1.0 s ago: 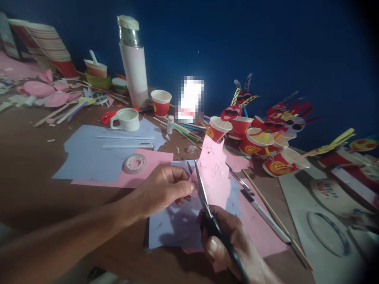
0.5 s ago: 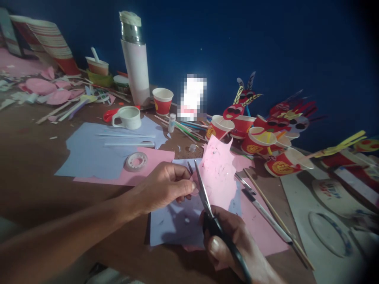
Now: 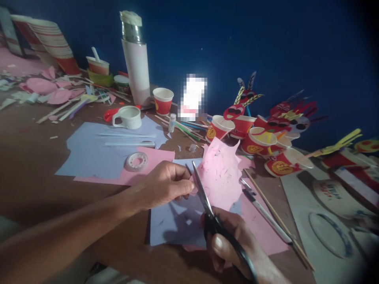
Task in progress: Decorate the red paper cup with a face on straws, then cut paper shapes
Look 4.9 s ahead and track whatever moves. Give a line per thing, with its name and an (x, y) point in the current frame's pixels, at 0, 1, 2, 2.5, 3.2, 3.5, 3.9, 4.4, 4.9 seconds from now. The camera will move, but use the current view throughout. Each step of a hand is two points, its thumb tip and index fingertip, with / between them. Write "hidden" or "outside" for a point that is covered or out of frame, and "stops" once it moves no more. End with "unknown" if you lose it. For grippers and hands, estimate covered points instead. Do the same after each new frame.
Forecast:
black-handled scissors: (211, 216) (212, 214) (211, 216) (210, 217) (225, 213) (222, 217) (218, 216) (213, 218) (212, 217)
pink paper sheet with drawn outlines: (220, 174) (218, 173) (219, 175) (219, 178) (224, 173) (226, 176) (232, 192) (231, 186) (229, 189)
left hand: (195, 187)/(190, 194) (199, 186)/(192, 196) (199, 190)/(193, 198) (198, 190)/(192, 198) (210, 195)/(205, 192) (205, 193)/(200, 196) (193, 189)/(199, 186) (198, 183)/(191, 196) (199, 185)/(190, 195)
right hand: (211, 242)/(200, 231) (214, 239)/(202, 229) (212, 245)/(201, 229) (213, 241)/(200, 231) (239, 241)/(211, 229) (237, 246)/(209, 236) (231, 244)/(206, 234) (227, 255)/(201, 238) (224, 249)/(199, 236)

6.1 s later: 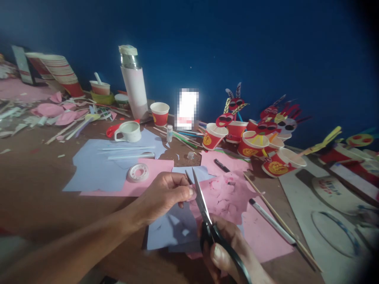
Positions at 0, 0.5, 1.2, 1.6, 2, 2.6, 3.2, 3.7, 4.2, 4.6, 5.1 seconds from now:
pink paper sheet with drawn outlines: (223, 199) (222, 200) (221, 199) (220, 199) (219, 200) (224, 195) (222, 200) (207, 195) stops
left hand: (194, 193)/(192, 201) (194, 193)/(189, 200) (194, 195)/(192, 200) (195, 195)/(191, 201) (194, 195)/(191, 200) (194, 186)/(191, 191) (188, 190)/(185, 196) (187, 192)/(180, 198) (187, 192)/(185, 199) (188, 192)/(184, 199) (191, 188)/(189, 197)
right hand: (212, 249)/(200, 240) (210, 249)/(202, 239) (209, 250)/(203, 240) (209, 252)/(201, 237) (207, 248)/(202, 239) (207, 236)/(200, 230) (211, 245)/(199, 233) (207, 244)/(200, 234) (208, 253)/(202, 237) (207, 249)/(200, 238) (206, 247)/(199, 234)

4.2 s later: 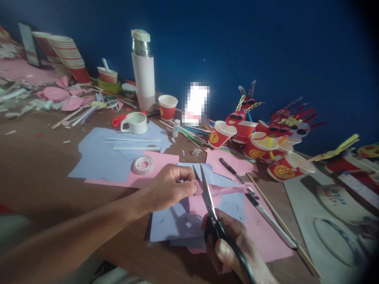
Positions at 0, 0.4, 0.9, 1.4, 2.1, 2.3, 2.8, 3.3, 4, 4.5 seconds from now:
pink paper sheet with drawn outlines: (216, 194) (215, 194) (214, 195) (212, 197) (207, 199) (206, 199) (203, 197) (202, 197) (204, 200) (205, 200)
left hand: (194, 188)/(192, 194) (196, 188)/(192, 195) (199, 185)/(196, 193) (199, 188)/(194, 196) (198, 191)/(193, 197) (200, 189)/(194, 197) (201, 189)/(190, 195) (201, 188)/(191, 195) (201, 185)/(193, 192) (200, 184)/(195, 191)

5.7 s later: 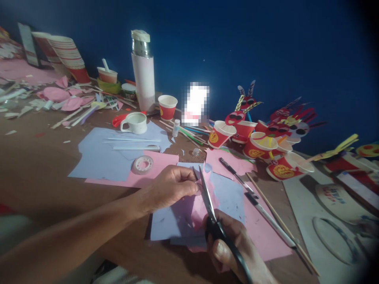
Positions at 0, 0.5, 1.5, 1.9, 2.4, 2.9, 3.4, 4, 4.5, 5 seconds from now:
right hand: (214, 247)/(208, 239) (211, 245)/(206, 235) (213, 244)/(207, 234) (213, 245)/(205, 233) (212, 244)/(203, 231) stops

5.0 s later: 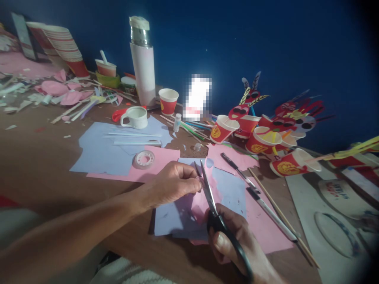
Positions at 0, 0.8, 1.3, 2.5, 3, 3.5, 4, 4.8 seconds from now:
left hand: (203, 185)/(193, 192) (205, 180)/(200, 189) (203, 181)/(200, 189) (204, 182)/(197, 191) (205, 180)/(198, 188) (203, 179)/(196, 186) (203, 183)/(191, 189) (202, 182)/(191, 188)

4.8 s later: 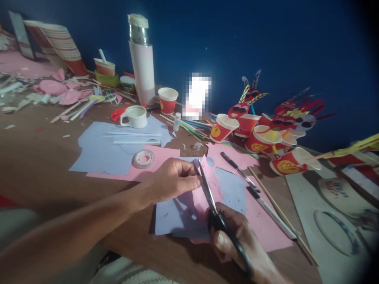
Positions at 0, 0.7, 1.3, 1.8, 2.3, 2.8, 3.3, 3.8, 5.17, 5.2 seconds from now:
black-handled scissors: (216, 213) (216, 214) (217, 215) (220, 216) (221, 216) (227, 203) (241, 188) (242, 187) (227, 195) (227, 194)
pink paper sheet with drawn outlines: (207, 190) (207, 190) (208, 190) (207, 192) (208, 193) (211, 194) (228, 191) stops
small pink paper cutout: hidden hidden hidden hidden hidden hidden (198, 173) (198, 172) (173, 202) (173, 202)
left hand: (202, 181)/(191, 187) (199, 183)/(195, 187) (199, 181)/(198, 185) (198, 186)/(197, 188) (198, 188)/(196, 190) (201, 185)/(193, 190) (197, 174)/(199, 181) (199, 170)/(199, 180) (171, 194)/(167, 203) (172, 193)/(168, 201)
right hand: (212, 235)/(208, 226) (209, 235)/(210, 228) (213, 237)/(211, 228) (221, 240)/(220, 232) (221, 241)/(222, 233) (224, 224)/(226, 218) (238, 200)/(230, 197) (239, 194)/(231, 196) (219, 207)/(220, 200) (219, 207)/(220, 200)

